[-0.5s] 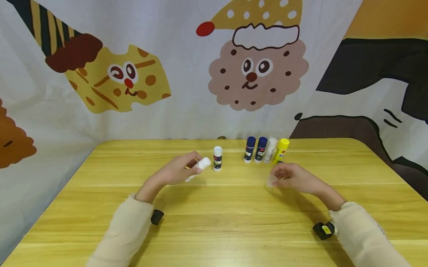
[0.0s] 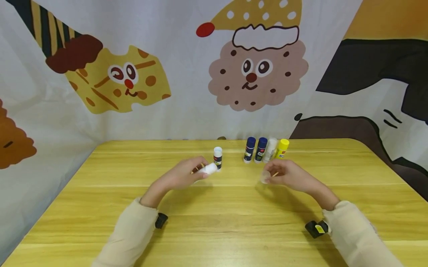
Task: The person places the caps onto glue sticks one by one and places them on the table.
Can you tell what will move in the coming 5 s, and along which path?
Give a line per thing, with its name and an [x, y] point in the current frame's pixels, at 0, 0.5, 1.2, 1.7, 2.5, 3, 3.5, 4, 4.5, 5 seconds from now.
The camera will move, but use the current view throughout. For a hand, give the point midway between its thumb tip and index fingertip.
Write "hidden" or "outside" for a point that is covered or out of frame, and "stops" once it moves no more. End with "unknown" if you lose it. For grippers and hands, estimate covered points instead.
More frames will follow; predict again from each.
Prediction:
white glue stick: [203, 172] [213, 176] [220, 182] [221, 184] [223, 185] stops
clear plastic cap: [265, 177] [254, 175] [242, 182] [240, 185] [242, 187] [241, 187] [240, 186] [237, 186] stops
left hand: [209, 173] [218, 178] [226, 184] [227, 186] [228, 189] stops
right hand: [266, 178] [253, 177] [242, 183] [240, 187] stops

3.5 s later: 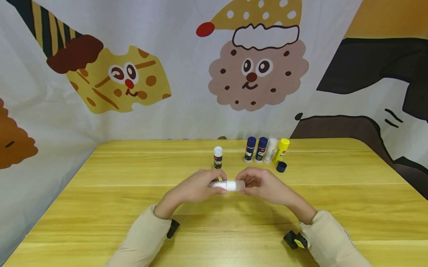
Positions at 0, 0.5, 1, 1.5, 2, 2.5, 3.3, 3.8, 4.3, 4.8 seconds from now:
white glue stick: [222, 185] [222, 186] [223, 186] [224, 188] [224, 188] [223, 187] [223, 185] [226, 187] [237, 184] [255, 171]
clear plastic cap: [240, 185] [238, 186] [237, 186] [236, 187] [236, 188] [235, 186] [235, 184] [239, 181] [248, 175] [263, 161]
left hand: [228, 189] [228, 190] [229, 190] [230, 189] [230, 190] [230, 189] [230, 187] [230, 187] [223, 180] [217, 175]
right hand: [240, 188] [240, 188] [240, 188] [239, 189] [238, 190] [238, 189] [238, 188] [241, 184] [248, 177] [263, 163]

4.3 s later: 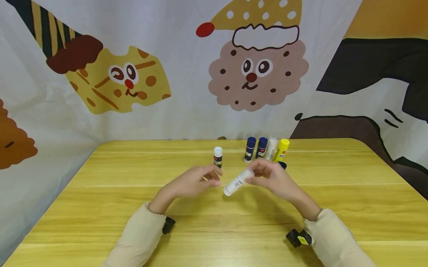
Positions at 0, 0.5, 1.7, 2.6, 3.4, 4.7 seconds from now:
white glue stick: [237, 184] [255, 171] [282, 170] [295, 166] [295, 160] [290, 155]
clear plastic cap: [248, 175] [263, 161] [288, 159] [300, 155] [299, 150] [294, 146]
left hand: [223, 180] [217, 175] [206, 165] [206, 160] [207, 160] [216, 159]
right hand: [248, 177] [262, 164] [287, 160] [300, 155] [299, 150] [295, 144]

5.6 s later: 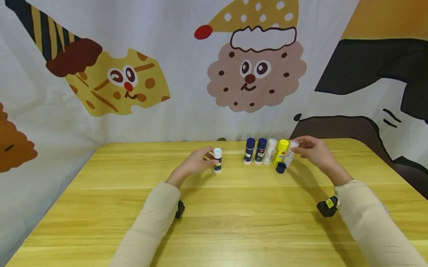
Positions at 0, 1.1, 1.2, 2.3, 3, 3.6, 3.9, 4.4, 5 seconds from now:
dark blue glue stick: [217, 160] [217, 162] [217, 162] [214, 162] [214, 164] [213, 165] [213, 166] [213, 168] [214, 171]
left hand: [220, 159] [220, 160] [220, 160] [217, 159] [217, 160] [218, 162] [218, 164] [218, 166] [219, 169]
right hand: [294, 145] [299, 149] [300, 150] [293, 163] [288, 167] [286, 168] stops

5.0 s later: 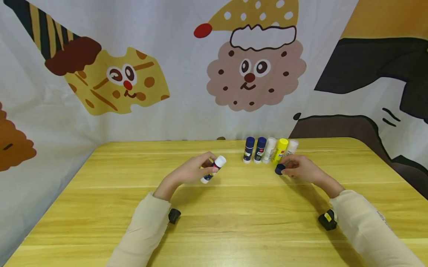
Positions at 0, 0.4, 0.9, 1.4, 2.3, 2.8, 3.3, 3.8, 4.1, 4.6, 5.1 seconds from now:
dark blue glue stick: [213, 170] [214, 171] [214, 172] [214, 173] [215, 175] [215, 177] [218, 180] [221, 182] [222, 183] stops
dark blue cap: [280, 169] [280, 170] [280, 171] [280, 170] [268, 171] [259, 174] [251, 179] [246, 180] stops
left hand: [219, 168] [220, 169] [220, 170] [221, 170] [222, 173] [222, 174] [224, 179] [228, 183] [229, 184] [230, 186] [231, 188]
right hand: [283, 168] [283, 169] [283, 170] [283, 170] [271, 171] [262, 175] [253, 180] [247, 183] [245, 185] stops

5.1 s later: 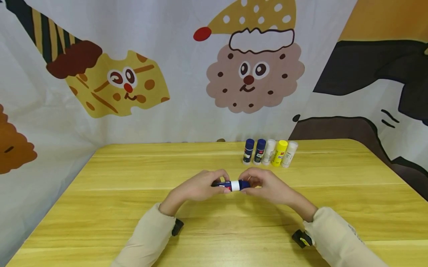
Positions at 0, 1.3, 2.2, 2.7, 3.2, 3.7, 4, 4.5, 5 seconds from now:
dark blue glue stick: [225, 186] [224, 185] [225, 187] [225, 185] [225, 184] [225, 185] [226, 185] [228, 184] [233, 182]
dark blue cap: [244, 185] [240, 185] [240, 186] [239, 184] [238, 182] [239, 184] [239, 182] [241, 179] [245, 176]
left hand: [231, 189] [231, 188] [233, 188] [233, 187] [232, 185] [232, 186] [232, 185] [229, 187] [223, 181]
right hand: [242, 188] [243, 188] [242, 190] [243, 188] [242, 186] [243, 188] [243, 186] [244, 183] [247, 178]

